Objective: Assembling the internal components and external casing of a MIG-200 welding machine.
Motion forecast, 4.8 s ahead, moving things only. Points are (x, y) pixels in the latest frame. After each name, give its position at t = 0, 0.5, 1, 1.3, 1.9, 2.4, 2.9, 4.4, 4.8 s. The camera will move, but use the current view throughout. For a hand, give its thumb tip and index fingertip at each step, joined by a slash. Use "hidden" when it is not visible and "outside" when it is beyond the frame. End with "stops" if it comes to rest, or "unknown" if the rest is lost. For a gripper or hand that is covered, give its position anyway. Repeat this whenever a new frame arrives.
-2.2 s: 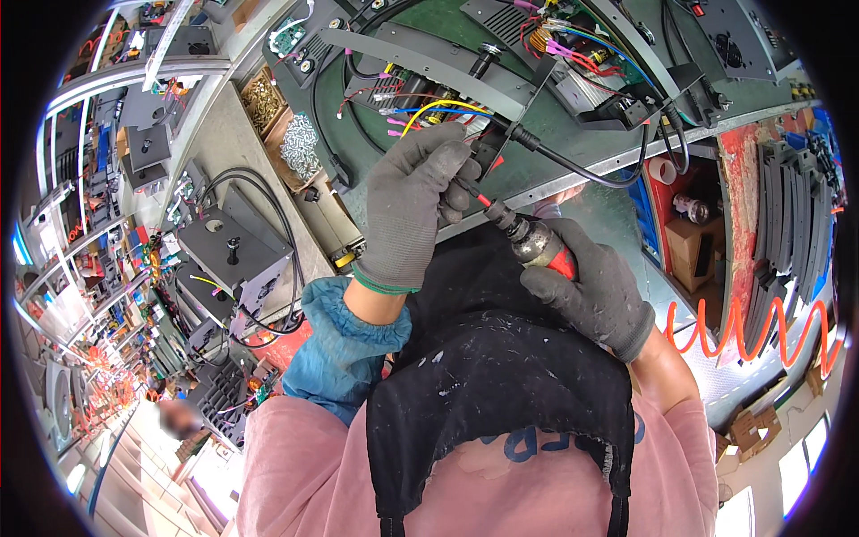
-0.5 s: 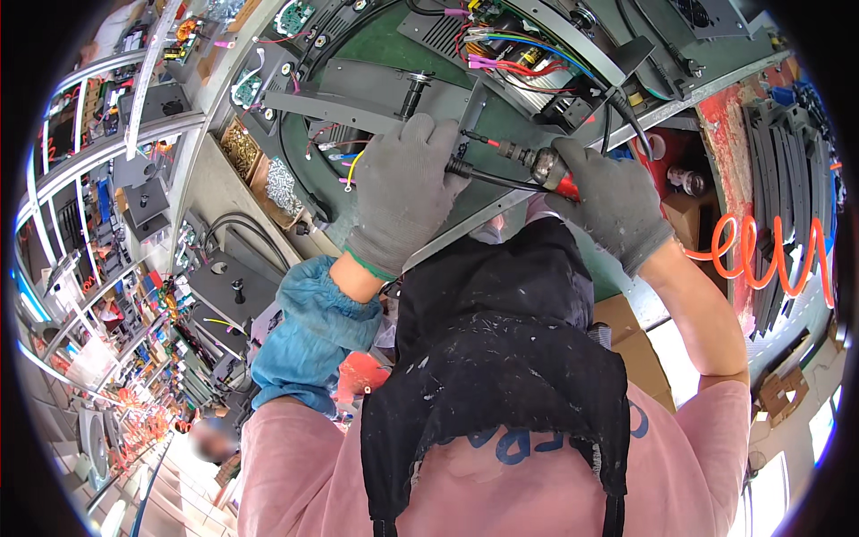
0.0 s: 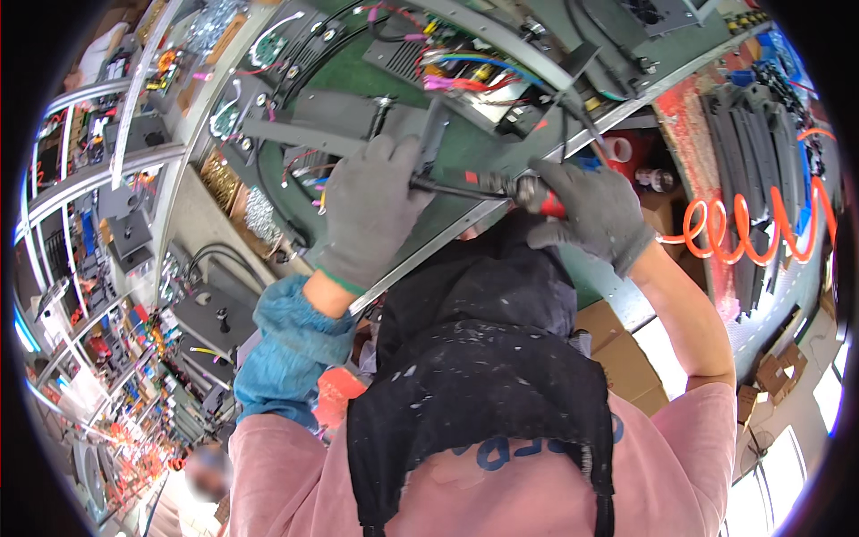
red and silver pneumatic screwdriver: (530, 193) (666, 113) hidden hidden hidden hidden hidden hidden hidden
dark gray welder chassis with circuit board and power cord: (352, 137) (352, 128) (349, 132) (346, 134) (367, 143) (289, 112) (249, 142) (299, 209) (299, 209)
dark gray welder chassis with circuit board and power cord: (490, 67) (490, 67) (490, 67) (490, 67) (466, 64) (482, 15) (471, 62) (429, 81) (412, 87)
gray MIG 200 front panel: (289, 51) (289, 51) (289, 51) (289, 51) (289, 51) (289, 51) (289, 51) (289, 51) (284, 81)
left hand: (422, 192)/(414, 143) (394, 160)/(390, 139) (359, 167)/(350, 154) (296, 183)/(291, 176) (285, 111)/(296, 134) (272, 177)/(263, 171) (262, 122)/(283, 108) (228, 168)/(240, 178) (240, 94)/(246, 105)
right hand: (538, 229)/(541, 172) (668, 116)/(662, 109) (611, 97)/(600, 73) (596, 84)/(579, 51) (388, 23)/(398, 6) outside outside outside outside

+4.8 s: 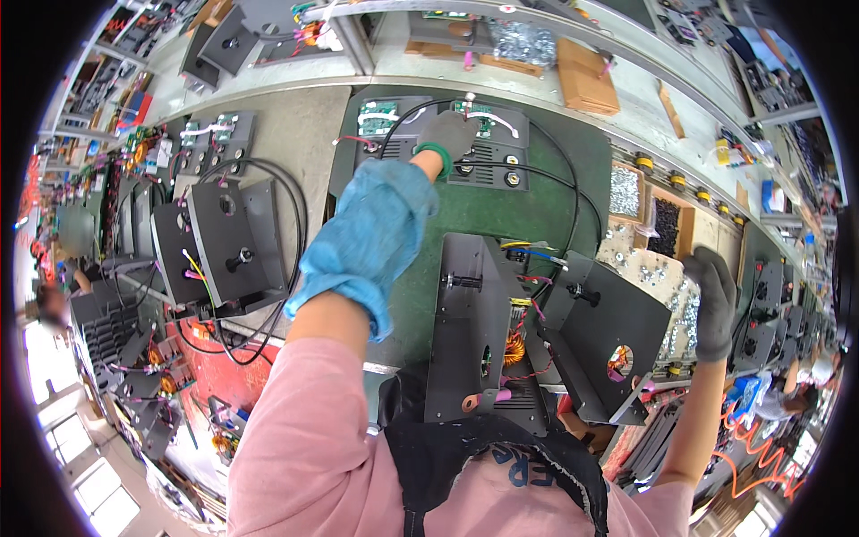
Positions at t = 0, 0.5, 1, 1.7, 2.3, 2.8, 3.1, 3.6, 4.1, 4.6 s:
gray MIG 200 front panel: (490, 145) (611, 72) (771, 194) (631, 355) (636, 309) (631, 315) (650, 334) (662, 343) stops
gray MIG 200 front panel: (393, 130) (393, 130) (393, 130) (393, 130) (393, 130) (393, 130) (392, 135) (383, 109) (525, 213) (545, 375)
left hand: (476, 124)/(460, 130) (636, 103)/(606, 89) (814, 218)/(760, 145) (633, 418)/(614, 390) (658, 336)/(601, 331) (514, 209)/(481, 198) (359, 136)/(348, 131) (381, 53)/(375, 85) (763, 298)/(643, 262) outside/(431, 441)
right hand: (706, 265)/(693, 253) (539, 128)/(598, 87) (774, 365)/(806, 291) (707, 388)/(713, 331) (699, 297)/(681, 276) (644, 359)/(653, 339) (675, 369)/(674, 355) (729, 318)/(733, 285) (439, 394)/(556, 176) (630, 466)/(642, 378)

